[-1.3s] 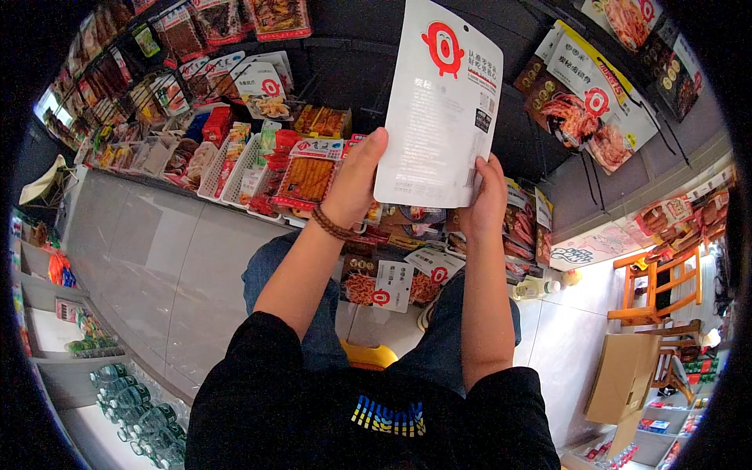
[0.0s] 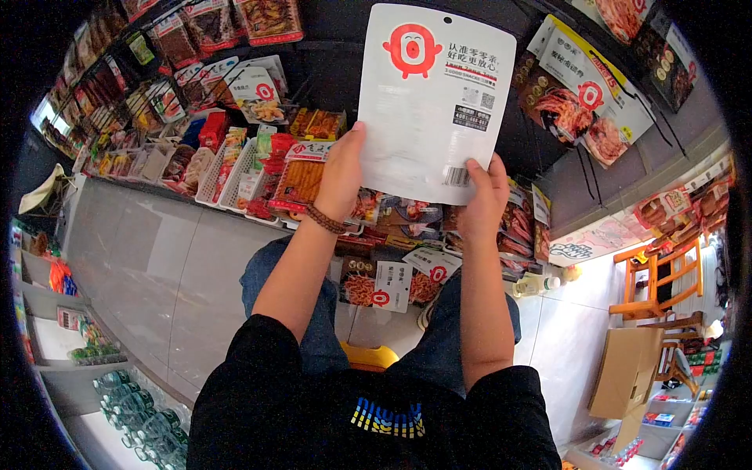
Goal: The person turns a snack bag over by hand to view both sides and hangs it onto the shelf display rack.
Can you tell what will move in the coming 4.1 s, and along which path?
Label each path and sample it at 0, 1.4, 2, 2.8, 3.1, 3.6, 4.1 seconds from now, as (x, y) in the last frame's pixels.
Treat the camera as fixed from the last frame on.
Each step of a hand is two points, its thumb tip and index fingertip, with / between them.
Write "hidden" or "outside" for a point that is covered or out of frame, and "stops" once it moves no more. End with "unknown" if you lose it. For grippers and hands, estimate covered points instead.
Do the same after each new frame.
white and brown snack bag: (432, 103) (442, 104) (446, 105) (453, 104) (449, 104) (432, 102) (411, 101)
left hand: (358, 123)/(377, 129) (363, 130)/(365, 118) (381, 136)/(384, 143) (381, 138)/(375, 122) (414, 169)/(419, 136) (428, 173)/(415, 131) (418, 165)/(401, 126)
right hand: (472, 161)/(477, 147) (463, 164)/(475, 147) (486, 160)/(485, 143) (474, 161)/(486, 146) (462, 162)/(477, 148) (435, 170)/(455, 150) (411, 189)/(424, 154)

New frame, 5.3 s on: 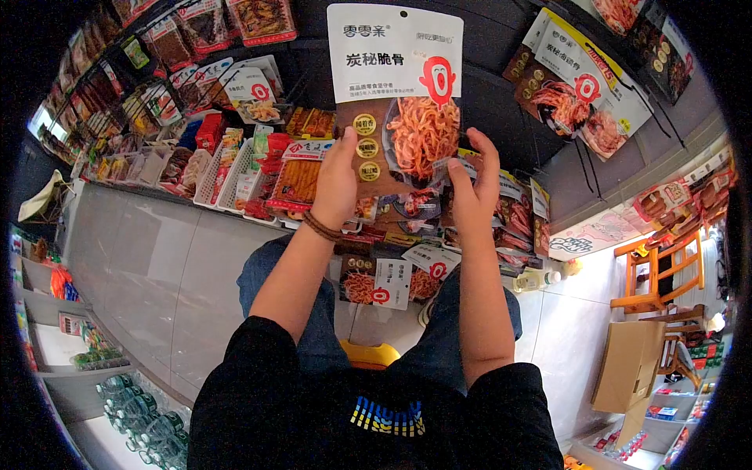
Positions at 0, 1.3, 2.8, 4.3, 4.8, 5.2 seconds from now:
white and brown snack bag: (398, 102) (433, 118) (449, 118) (407, 111) (394, 116) (376, 124)
left hand: (347, 127)/(372, 129) (398, 156)/(414, 135) (439, 190)/(431, 143) (352, 136)/(359, 126) (348, 141)/(358, 132) (356, 144)/(371, 134)
right hand: (454, 161)/(472, 136) (442, 157)/(461, 139) (452, 165)/(438, 145) (440, 166)/(456, 137) (437, 170)/(431, 158) (393, 196)/(399, 173)

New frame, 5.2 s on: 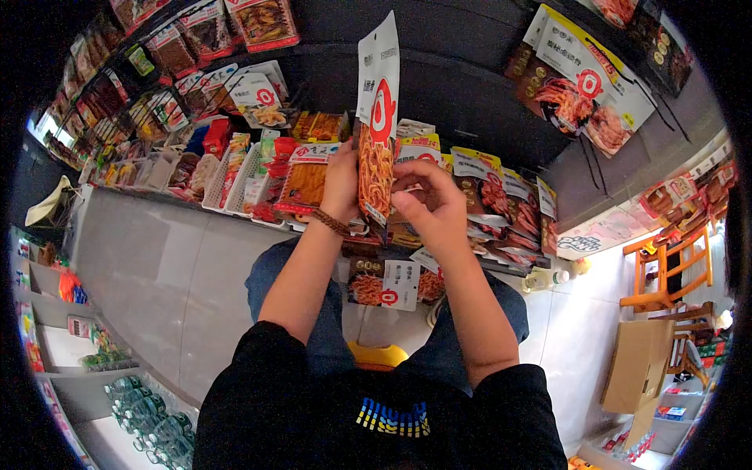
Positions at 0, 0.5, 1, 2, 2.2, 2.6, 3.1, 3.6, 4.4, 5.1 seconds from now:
white and brown snack bag: (377, 126) (373, 133) (374, 133) (411, 113) (412, 112) (417, 111) (420, 110) (421, 109) (388, 132) (381, 153)
left hand: (359, 146)/(373, 136) (366, 149)/(381, 148) (362, 147)/(380, 151) (359, 140)/(365, 134) (360, 140)/(365, 133) (365, 141)/(371, 135) (366, 143)/(372, 135) (368, 143)/(372, 133) (329, 129)/(340, 125) (318, 143)/(331, 128)
right hand: (394, 196)/(401, 173) (374, 209)/(390, 173) (373, 211)/(390, 175) (458, 155)/(457, 141) (462, 154)/(459, 142) (463, 153)/(459, 143) (464, 153)/(458, 143) (465, 153)/(461, 143) (435, 166)/(433, 155) (420, 183)/(437, 192)

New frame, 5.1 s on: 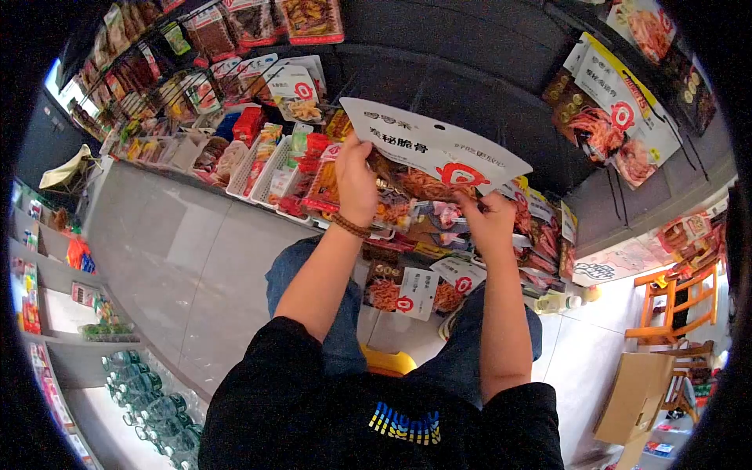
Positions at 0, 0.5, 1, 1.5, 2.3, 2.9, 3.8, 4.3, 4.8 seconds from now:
white and brown snack bag: (425, 162) (425, 171) (422, 173) (428, 146) (460, 136) (457, 145) (469, 143) (473, 140) (479, 136)
left hand: (365, 145)/(378, 132) (366, 148)/(379, 144) (358, 147)/(376, 151) (373, 136)/(381, 128) (402, 148)/(402, 158) (403, 142)/(410, 151) (414, 127)/(426, 131) (416, 124)/(427, 127) (424, 148)/(427, 156)
right hand: (459, 196)/(474, 207) (463, 195)/(470, 188) (462, 196)/(464, 181) (466, 191)/(472, 191) (498, 176)/(494, 163) (507, 172)/(498, 162) (522, 158)/(509, 148) (524, 153)/(511, 143) (533, 163)/(518, 148)

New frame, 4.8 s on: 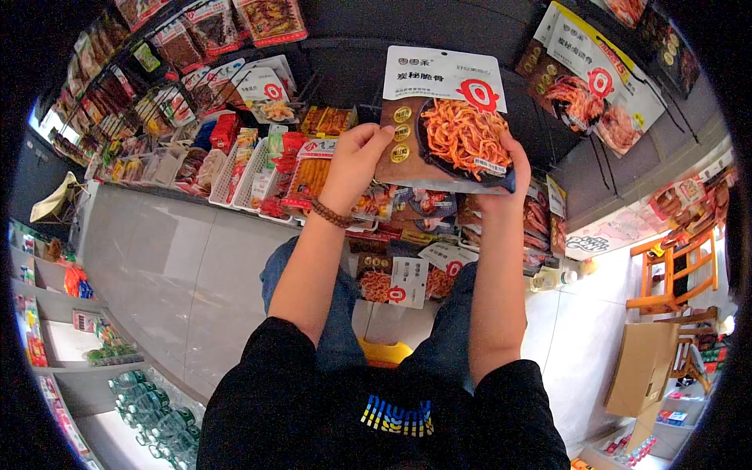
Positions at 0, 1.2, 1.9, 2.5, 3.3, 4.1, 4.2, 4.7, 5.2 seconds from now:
white and brown snack bag: (445, 115) (422, 112) (396, 124) (395, 123) (425, 104) (426, 109) (425, 110) (424, 108) (420, 106)
left hand: (389, 133)/(393, 142) (395, 135)/(421, 120) (351, 132)/(411, 121) (327, 127)/(382, 111) (347, 121)/(385, 116) (376, 130)/(384, 146) (378, 130)/(385, 148) (372, 129)/(381, 144) (366, 127)/(376, 136)
right hand: (506, 137)/(490, 124) (421, 161)/(426, 164) (414, 164)/(429, 151) (444, 142)/(452, 134) (484, 137)/(478, 137) (481, 137)/(475, 139) stops

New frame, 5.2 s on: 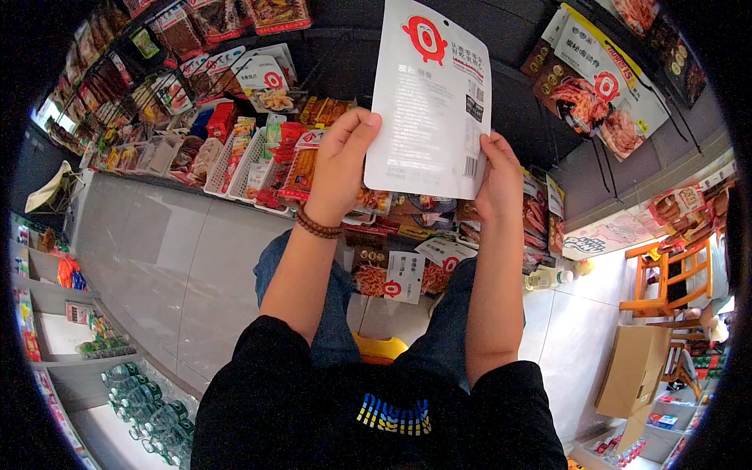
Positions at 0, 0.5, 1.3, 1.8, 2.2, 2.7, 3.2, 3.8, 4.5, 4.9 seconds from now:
white and brown snack bag: (430, 100) (435, 98) (446, 92) (463, 90) (466, 90) (408, 97) (391, 104) (414, 102) (485, 108) (530, 85)
left hand: (375, 117)/(385, 128) (371, 116)/(378, 127) (376, 124)/(377, 130) (391, 136)/(382, 114) (434, 162)/(425, 124) (428, 149)/(406, 107) (402, 139)/(416, 129) (377, 129)/(401, 123) (438, 121)/(447, 121) (492, 89)/(492, 96)
right hand: (485, 135)/(479, 132) (492, 135)/(490, 131) (502, 135)/(501, 131) (508, 136)/(508, 130) (502, 138)/(500, 132) (424, 160)/(436, 143) (411, 170)/(420, 152) (474, 145)/(491, 125) (534, 158)/(532, 154) (567, 147)/(567, 142)

